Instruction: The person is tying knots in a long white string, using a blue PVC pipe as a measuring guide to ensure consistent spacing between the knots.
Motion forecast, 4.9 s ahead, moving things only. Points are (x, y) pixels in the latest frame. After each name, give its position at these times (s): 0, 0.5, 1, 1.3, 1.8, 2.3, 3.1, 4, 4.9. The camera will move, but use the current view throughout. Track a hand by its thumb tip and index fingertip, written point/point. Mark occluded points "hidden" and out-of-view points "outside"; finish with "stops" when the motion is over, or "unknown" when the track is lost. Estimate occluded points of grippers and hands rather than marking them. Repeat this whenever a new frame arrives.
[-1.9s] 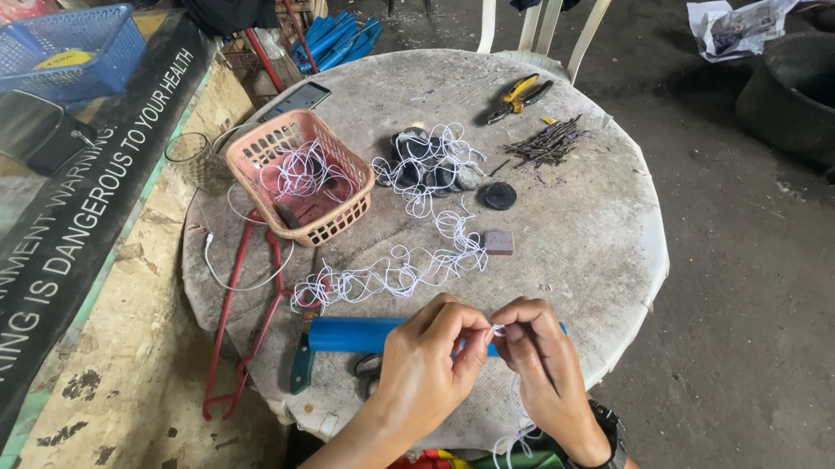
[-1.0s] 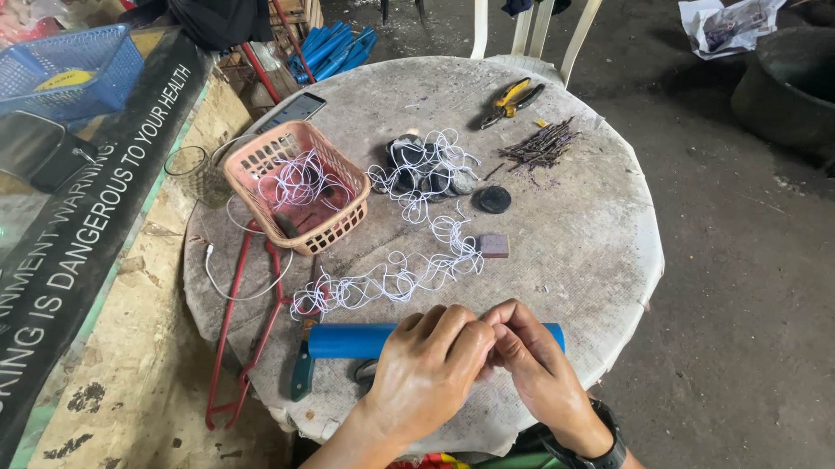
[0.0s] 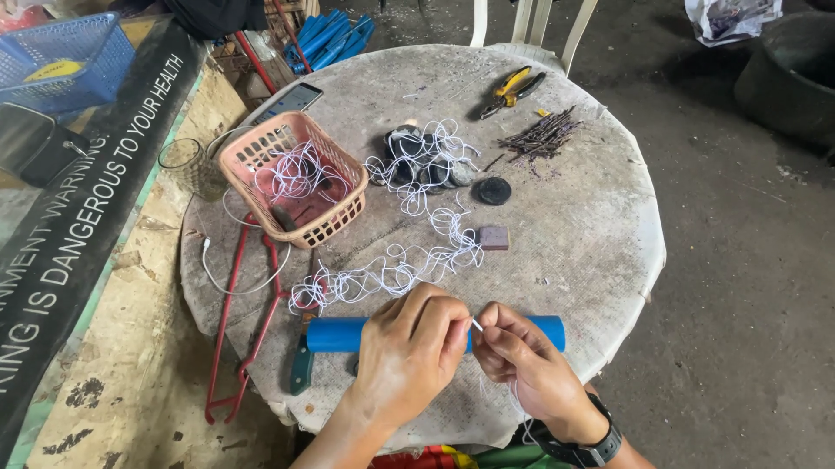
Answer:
white string loop: (479, 328) (479, 334) (502, 334) (521, 319) (489, 315) (439, 331) (440, 337) (418, 152) hidden
left hand: (464, 312)/(457, 325) (466, 317)/(455, 321) (484, 333)/(491, 308) (499, 351)/(511, 337) (355, 332)/(373, 332) (293, 322)/(300, 327) (300, 333)/(302, 337) (371, 158)/(360, 160) (170, 66)/(187, 70)
right hand: (488, 328)/(490, 344) (482, 345)/(465, 348) (499, 339)/(485, 327) (520, 325)/(501, 322) (655, 285)/(642, 283) (575, 337)/(570, 336) (572, 335)/(570, 334) (471, 162)/(467, 133) (429, 307)/(406, 281)

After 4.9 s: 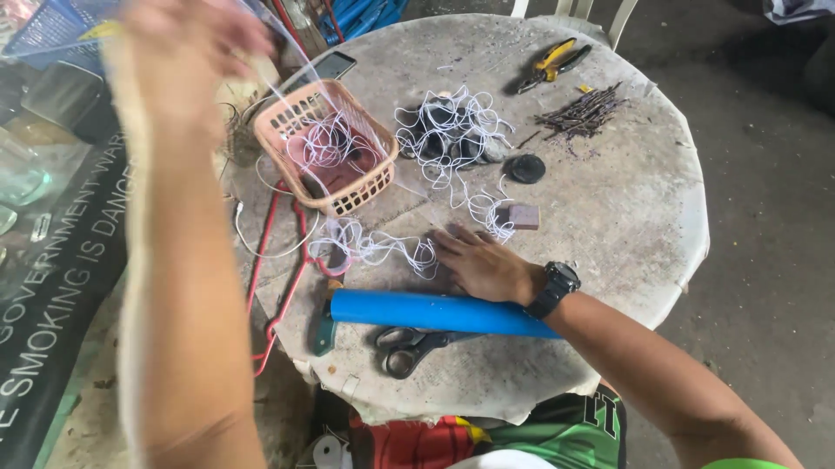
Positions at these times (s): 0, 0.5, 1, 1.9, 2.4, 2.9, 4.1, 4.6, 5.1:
white string loop: (303, 85) (144, 138) (474, 304) (508, 315) (516, 291) (516, 292) (542, 304) (501, 307) (490, 300)
left hand: (211, 19)/(226, 25) (158, 326)/(182, 310) (458, 301)/(474, 291) (493, 328)/(482, 347) (376, 298)/(372, 300) (285, 276)/(303, 279) (499, 308)/(498, 310) (375, 323)/(380, 334) (322, 320)/(324, 320)
right hand: (452, 281)/(431, 254) (457, 254)/(437, 241) (522, 354)/(489, 355) (529, 336)/(519, 329) (689, 293)/(677, 289) (742, 301)/(726, 299) (591, 304)/(577, 304) (631, 282)/(619, 279) (666, 279)/(654, 274)

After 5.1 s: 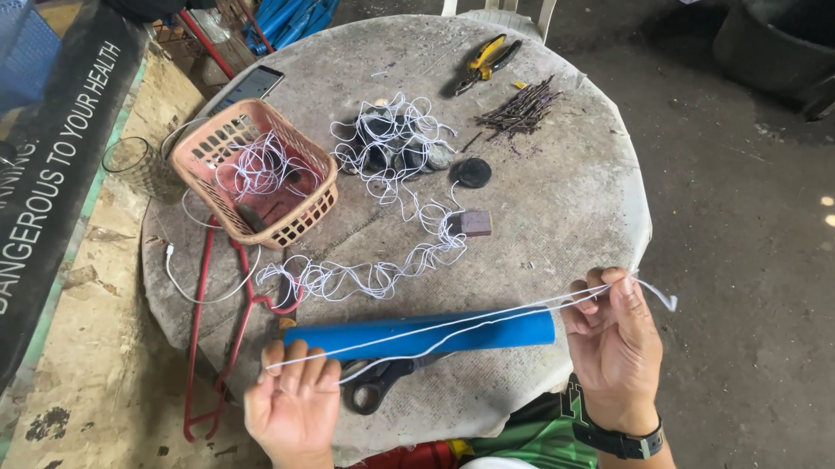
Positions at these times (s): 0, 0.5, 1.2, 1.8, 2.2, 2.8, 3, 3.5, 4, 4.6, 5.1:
white string loop: (450, 328) (445, 336) (443, 327) (454, 333) (445, 334) (390, 364) (409, 354) (421, 346) (424, 341) (418, 336) (418, 328)
left hand: (272, 377)/(274, 376) (253, 379)/(264, 365) (250, 380)/(226, 346) (268, 372)/(252, 333) (265, 372)/(253, 344) (201, 396)/(192, 362) (257, 366)/(263, 344) (292, 347)/(281, 353) (288, 349)/(283, 355) (279, 336)/(279, 344) (271, 337)/(278, 341)
right hand: (621, 282)/(609, 279) (620, 281)/(606, 280) (620, 280)/(611, 277) (636, 280)/(627, 279) (633, 287)/(625, 290) (560, 347)/(548, 340) (565, 347)/(553, 341) (558, 349)/(558, 337) (561, 342)/(560, 337) (557, 341)/(556, 332) (553, 321)/(557, 310)

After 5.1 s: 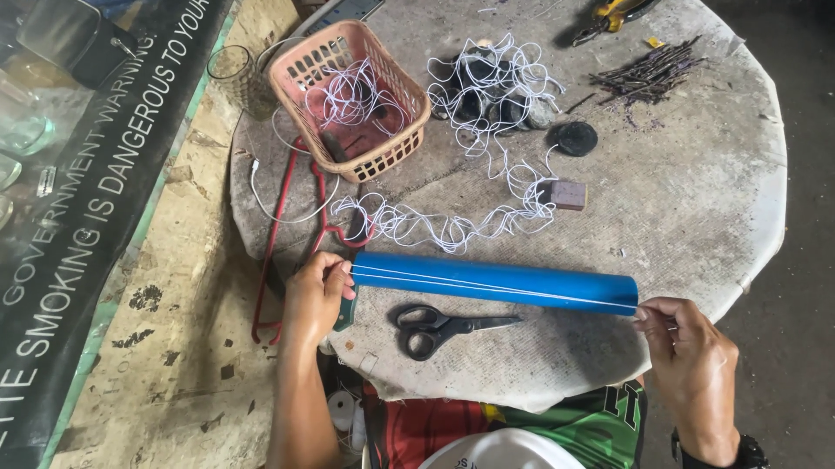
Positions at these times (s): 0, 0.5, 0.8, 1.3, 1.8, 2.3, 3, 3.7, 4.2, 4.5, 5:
white string loop: (491, 289) (486, 287) (486, 289) (568, 312) (565, 347) (555, 348) (562, 348) (562, 347) (529, 323) (525, 321) (566, 317)
left hand: (344, 266)/(349, 271) (340, 267)/(347, 272) (342, 268)/(347, 275) (358, 286)/(349, 271) (555, 347)/(546, 350) (549, 347)/(538, 347) (576, 335)/(550, 343) (575, 364)/(577, 378) (584, 374)/(575, 366) (573, 360)/(563, 356) (551, 353)/(536, 322)
right hand: (643, 315)/(650, 305) (642, 313)/(642, 304) (643, 315)/(643, 307) (639, 335)/(637, 326) (582, 352)/(582, 344) (565, 352)/(557, 339) (572, 334)/(570, 333) (610, 369)/(605, 380) (604, 366)/(599, 371) (603, 349)/(595, 350) (614, 309)/(610, 317)

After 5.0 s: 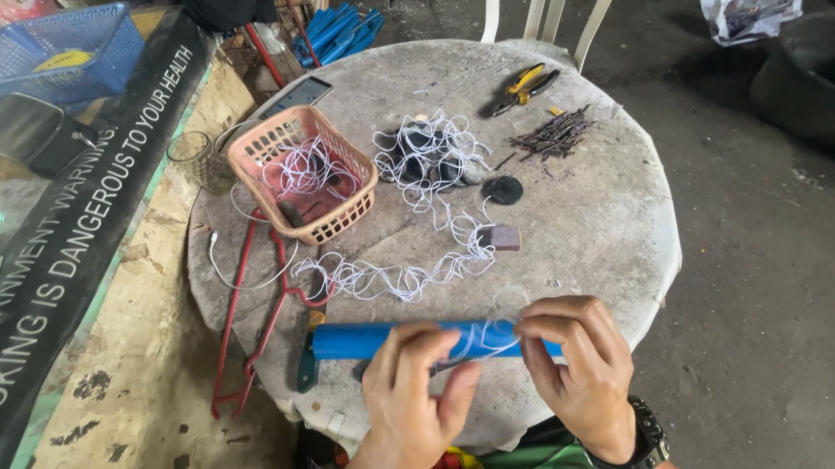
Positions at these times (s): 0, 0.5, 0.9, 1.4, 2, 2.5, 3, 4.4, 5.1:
white string loop: (489, 335) (485, 333) (485, 334) (464, 344) (449, 343) (509, 338) (512, 332) (508, 320) (505, 314)
left hand: (475, 363)/(463, 340) (506, 365)/(511, 387) (513, 374)/(511, 400) (518, 366)/(512, 372) (502, 351)/(493, 347) (510, 359)/(504, 356) (500, 336)/(494, 343) (498, 326)/(494, 328) (499, 326)/(494, 327)
right hand: (524, 322)/(522, 329) (520, 337)/(523, 338) (525, 345)/(526, 343) (542, 362)/(540, 368) (531, 349)/(530, 353) (523, 337)/(537, 323) (518, 344)/(531, 324) (517, 331)/(526, 301) (518, 330)/(521, 304)

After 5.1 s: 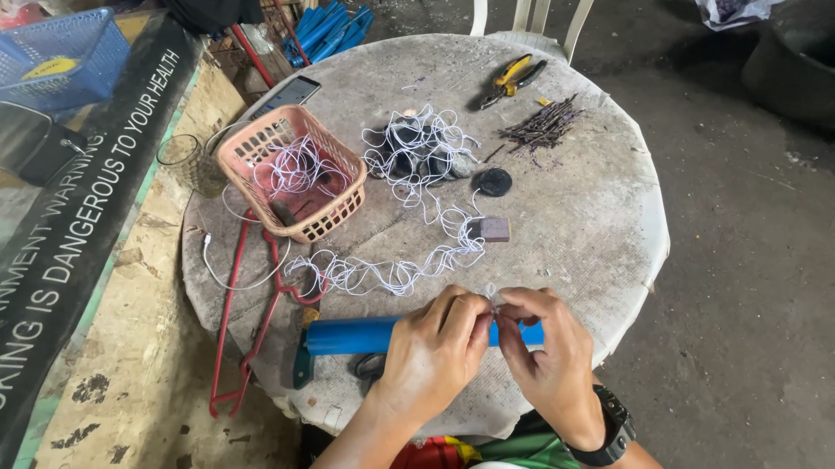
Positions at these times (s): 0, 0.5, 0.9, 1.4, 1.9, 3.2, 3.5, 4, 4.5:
white string loop: (493, 302) (499, 309) (504, 308) (496, 309) (477, 324) (539, 332) (482, 321) (442, 334) (443, 334)
left hand: (488, 314)/(483, 316) (491, 321)/(488, 321) (491, 314)/(491, 314) (487, 311)/(485, 307) (472, 301)/(468, 306) (486, 360)/(486, 362) (367, 334)/(372, 334) (313, 340)/(308, 344) (308, 337)/(307, 342)
right hand: (507, 317)/(509, 292) (509, 312)/(503, 290) (510, 312)/(495, 301) (504, 308)/(494, 316) (495, 311)/(486, 329) (589, 308)/(584, 309) (632, 307)/(628, 311) (574, 328)/(573, 338) (570, 330)/(574, 328)

